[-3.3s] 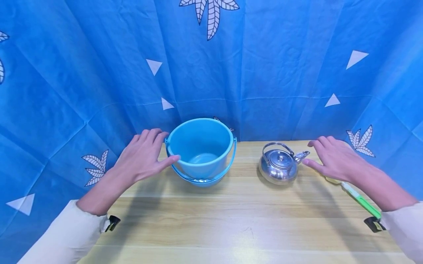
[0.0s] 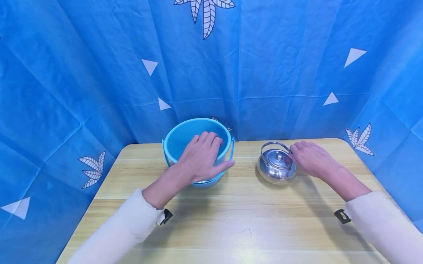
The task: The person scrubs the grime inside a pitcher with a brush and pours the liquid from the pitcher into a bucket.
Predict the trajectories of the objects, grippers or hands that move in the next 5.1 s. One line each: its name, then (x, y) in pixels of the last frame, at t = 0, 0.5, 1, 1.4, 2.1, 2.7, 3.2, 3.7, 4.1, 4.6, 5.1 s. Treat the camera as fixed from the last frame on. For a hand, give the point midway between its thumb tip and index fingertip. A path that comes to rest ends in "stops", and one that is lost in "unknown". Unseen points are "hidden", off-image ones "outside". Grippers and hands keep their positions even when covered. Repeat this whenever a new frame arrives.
stainless steel teapot: (277, 166) (277, 166) (277, 166) (277, 166) (279, 165) (279, 165) (279, 165) (278, 165) (274, 166) (272, 168) (269, 171)
round steel teapot lid: (278, 158) (278, 158) (278, 158) (278, 158) (278, 158) (278, 158) (278, 158) (278, 158) (274, 160) (271, 161) (268, 165)
left hand: (225, 154) (236, 155) (245, 160) (251, 163) (260, 165) (261, 165) (263, 164) (261, 164) (254, 164) (251, 165) (246, 168)
right hand: (292, 157) (292, 157) (291, 157) (292, 157) (291, 157) (291, 157) (292, 157) (292, 156) (288, 158) (285, 161) (282, 165)

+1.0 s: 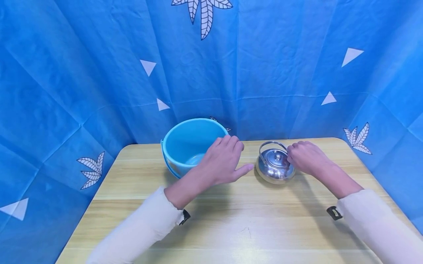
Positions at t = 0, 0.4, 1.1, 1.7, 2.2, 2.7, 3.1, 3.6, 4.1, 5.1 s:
stainless steel teapot: (276, 165) (276, 165) (277, 164) (277, 164) (277, 164) (277, 164) (272, 166) (270, 167) (267, 171) (263, 182)
round steel teapot lid: (277, 158) (277, 158) (277, 158) (277, 158) (277, 158) (277, 158) (272, 159) (270, 161) (266, 165) (261, 175)
left hand: (244, 159) (249, 163) (259, 165) (260, 165) (262, 163) (259, 164) (253, 164) (249, 165) (245, 168) (241, 180)
right hand: (290, 157) (290, 156) (290, 157) (290, 157) (290, 156) (290, 156) (286, 157) (284, 161) (280, 165) (277, 174)

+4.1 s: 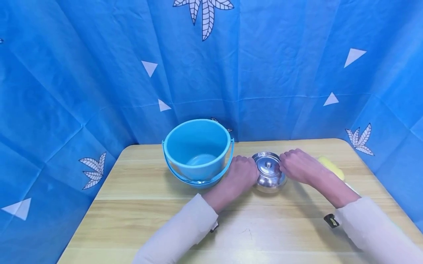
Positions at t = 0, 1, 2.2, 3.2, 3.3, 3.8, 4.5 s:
stainless steel teapot: (268, 172) (264, 183) (258, 197) (250, 204) (250, 204) (247, 204) (244, 204)
round steel teapot lid: (268, 166) (263, 176) (257, 190) (250, 197) (249, 197) (246, 198) (243, 198)
left hand: (246, 169) (242, 181) (236, 193) (228, 199) (227, 199) (225, 199) (222, 199)
right hand: (282, 166) (279, 176) (273, 190) (266, 197) (265, 197) (263, 198) (260, 197)

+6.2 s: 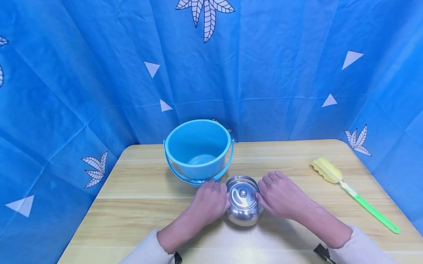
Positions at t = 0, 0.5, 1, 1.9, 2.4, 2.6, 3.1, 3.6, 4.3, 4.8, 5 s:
right hand: (260, 194) (258, 192) (250, 188) (239, 195) (239, 194) (239, 194) (239, 194) (240, 193) (241, 190) (242, 188) (243, 187)

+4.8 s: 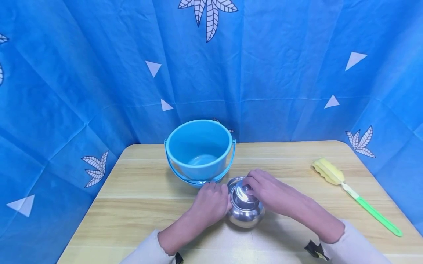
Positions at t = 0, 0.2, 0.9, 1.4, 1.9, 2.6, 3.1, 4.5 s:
round steel teapot lid: (247, 192) (247, 191) (250, 185) (252, 182) (254, 180) (257, 177) (258, 176) (264, 171)
right hand: (244, 190) (245, 189) (248, 185) (250, 183) (252, 182) (254, 178) (257, 176) (263, 170)

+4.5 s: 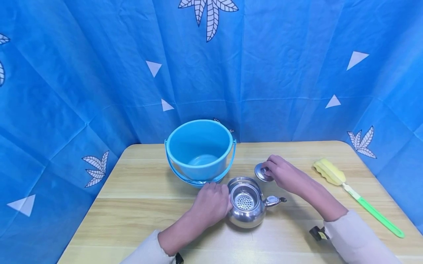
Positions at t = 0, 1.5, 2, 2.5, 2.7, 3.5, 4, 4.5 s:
round steel teapot lid: (265, 172) (266, 178) stops

